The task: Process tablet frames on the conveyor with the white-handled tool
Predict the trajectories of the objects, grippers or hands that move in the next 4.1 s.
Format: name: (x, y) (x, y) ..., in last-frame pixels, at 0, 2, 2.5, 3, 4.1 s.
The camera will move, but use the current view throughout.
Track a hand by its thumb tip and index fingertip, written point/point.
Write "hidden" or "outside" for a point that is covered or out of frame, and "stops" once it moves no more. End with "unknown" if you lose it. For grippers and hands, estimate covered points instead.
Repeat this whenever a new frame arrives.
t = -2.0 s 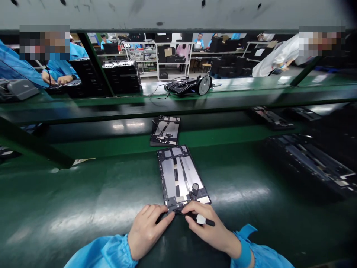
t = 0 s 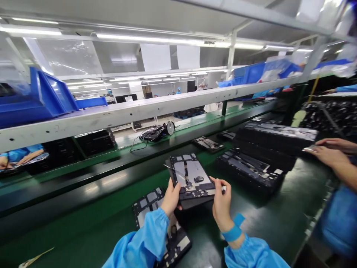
white-handled black tweezers: (223, 189) (245, 222) outside outside outside
black and silver tablet frame: (191, 177) (249, 165) stops
right hand: (217, 181)/(218, 182) (229, 212)/(220, 206) outside outside outside

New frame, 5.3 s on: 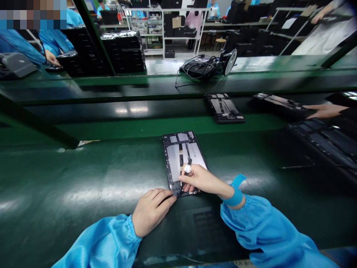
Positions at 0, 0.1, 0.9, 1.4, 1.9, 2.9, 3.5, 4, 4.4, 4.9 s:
white-handled black tweezers: (187, 169) (187, 169) (187, 170) (206, 176) (205, 176) (207, 173) (191, 156) (209, 127) (200, 123) (213, 174)
black and silver tablet frame: (184, 162) (184, 162) (184, 162) (184, 162) (184, 162) (184, 162) (166, 157) (133, 103) (116, 103) (116, 103)
black and silver tablet frame: (224, 107) (224, 107) (224, 107) (224, 107) (224, 107) (224, 107) (224, 107) (224, 107) (192, 104) (193, 157)
left hand: (170, 203)/(176, 198) (170, 202)/(176, 198) (168, 205)/(178, 197) (169, 202)/(179, 196) (170, 200)/(179, 195) (177, 199)/(186, 192) (175, 184)/(180, 176) (140, 124)/(145, 114) (166, 124)/(165, 116) (166, 182)/(166, 162)
right hand: (175, 180)/(181, 180) (175, 180)/(181, 180) (175, 180)/(182, 181) (193, 178)/(198, 182) (192, 179)/(196, 182) (192, 178)/(198, 181) (182, 153)/(177, 156) (206, 125)/(205, 119) (197, 120)/(199, 116) (204, 183)/(203, 166)

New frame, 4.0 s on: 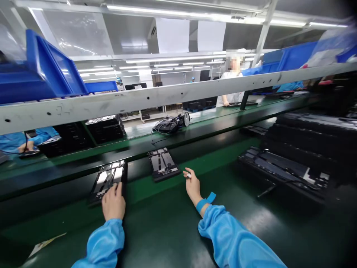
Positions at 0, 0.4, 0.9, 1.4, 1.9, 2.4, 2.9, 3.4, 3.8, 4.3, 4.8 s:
white-handled black tweezers: (189, 175) (180, 173) (208, 234) (217, 243) outside outside outside outside outside outside outside
black and silver tablet frame: (109, 182) (32, 226) stops
black and silver tablet frame: (163, 164) (161, 166) (172, 222) (176, 240) (174, 241) (176, 237) stops
left hand: (122, 193)/(126, 181) (149, 183)/(147, 175) outside/(154, 237) outside/(156, 251) outside outside outside outside outside outside outside
right hand: (186, 174)/(183, 168) (177, 171)/(177, 166) (204, 254)/(195, 227) (215, 266)/(203, 237) outside outside outside outside outside outside outside

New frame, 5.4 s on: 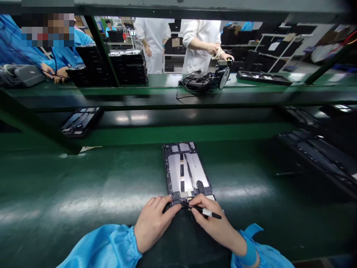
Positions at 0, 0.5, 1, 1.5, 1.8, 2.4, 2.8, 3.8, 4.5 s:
white-handled black tweezers: (206, 212) (212, 206) (223, 195) (222, 196) (209, 206) (200, 216) (201, 183) (189, 179) (188, 180)
left hand: (172, 211)/(180, 205) (171, 211)/(180, 205) (174, 203)/(175, 205) (179, 240)/(186, 236) (176, 233)/(183, 229) (181, 249)/(193, 247) (174, 226)/(183, 221) (170, 215)/(177, 210) (170, 215)/(176, 210)
right hand: (193, 208)/(192, 209) (196, 202)/(197, 201) (211, 192)/(206, 191) (214, 193)/(203, 195) (194, 214)/(196, 214) (188, 226)/(191, 228) (189, 194)/(195, 195) (177, 192)/(182, 191) (177, 192)/(182, 191)

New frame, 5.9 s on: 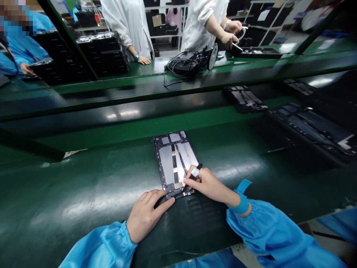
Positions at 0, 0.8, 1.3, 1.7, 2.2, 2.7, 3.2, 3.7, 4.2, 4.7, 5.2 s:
white-handled black tweezers: (195, 172) (195, 173) (195, 173) (194, 173) (202, 168) (217, 153) (230, 143) (232, 118) (221, 115) (213, 138) (210, 172)
black and silver tablet frame: (176, 163) (176, 163) (176, 163) (176, 163) (176, 163) (180, 159) (121, 113) (108, 107) stops
black and silver tablet frame: (245, 98) (245, 98) (245, 98) (245, 98) (245, 98) (245, 98) (245, 98) (245, 98) (225, 87) (212, 127) (187, 164)
left hand: (163, 204)/(173, 199) (164, 204)/(173, 199) (163, 204)/(174, 196) (167, 203)/(177, 195) (159, 204)/(171, 198) (174, 177)/(180, 167) (122, 132)/(124, 126) (174, 134)/(183, 127) (189, 124)/(193, 112) (178, 147)/(172, 138) (166, 193)/(164, 174)
right hand: (183, 180)/(187, 182) (182, 181)/(186, 183) (182, 180)/(186, 183) (183, 180)/(187, 184) (188, 171)/(193, 174) (205, 147)/(202, 146) (221, 137)/(215, 135) (231, 118)/(234, 111) (220, 113)/(222, 109) (208, 140)/(206, 129) (202, 184)/(199, 160)

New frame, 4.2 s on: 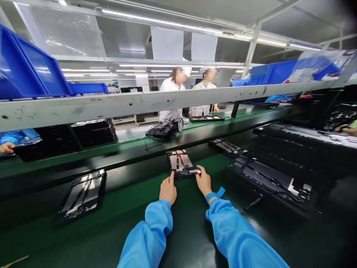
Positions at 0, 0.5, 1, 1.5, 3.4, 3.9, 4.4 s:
white-handled black tweezers: (199, 172) (196, 201) (201, 261) outside outside outside outside
black and silver tablet frame: (181, 164) (173, 204) (156, 264) (148, 267) (159, 248) stops
left hand: (172, 186)/(173, 172) (160, 223)/(155, 209) outside outside unknown
right hand: (197, 171)/(198, 166) (191, 206)/(187, 191) outside/(185, 240) outside outside outside outside

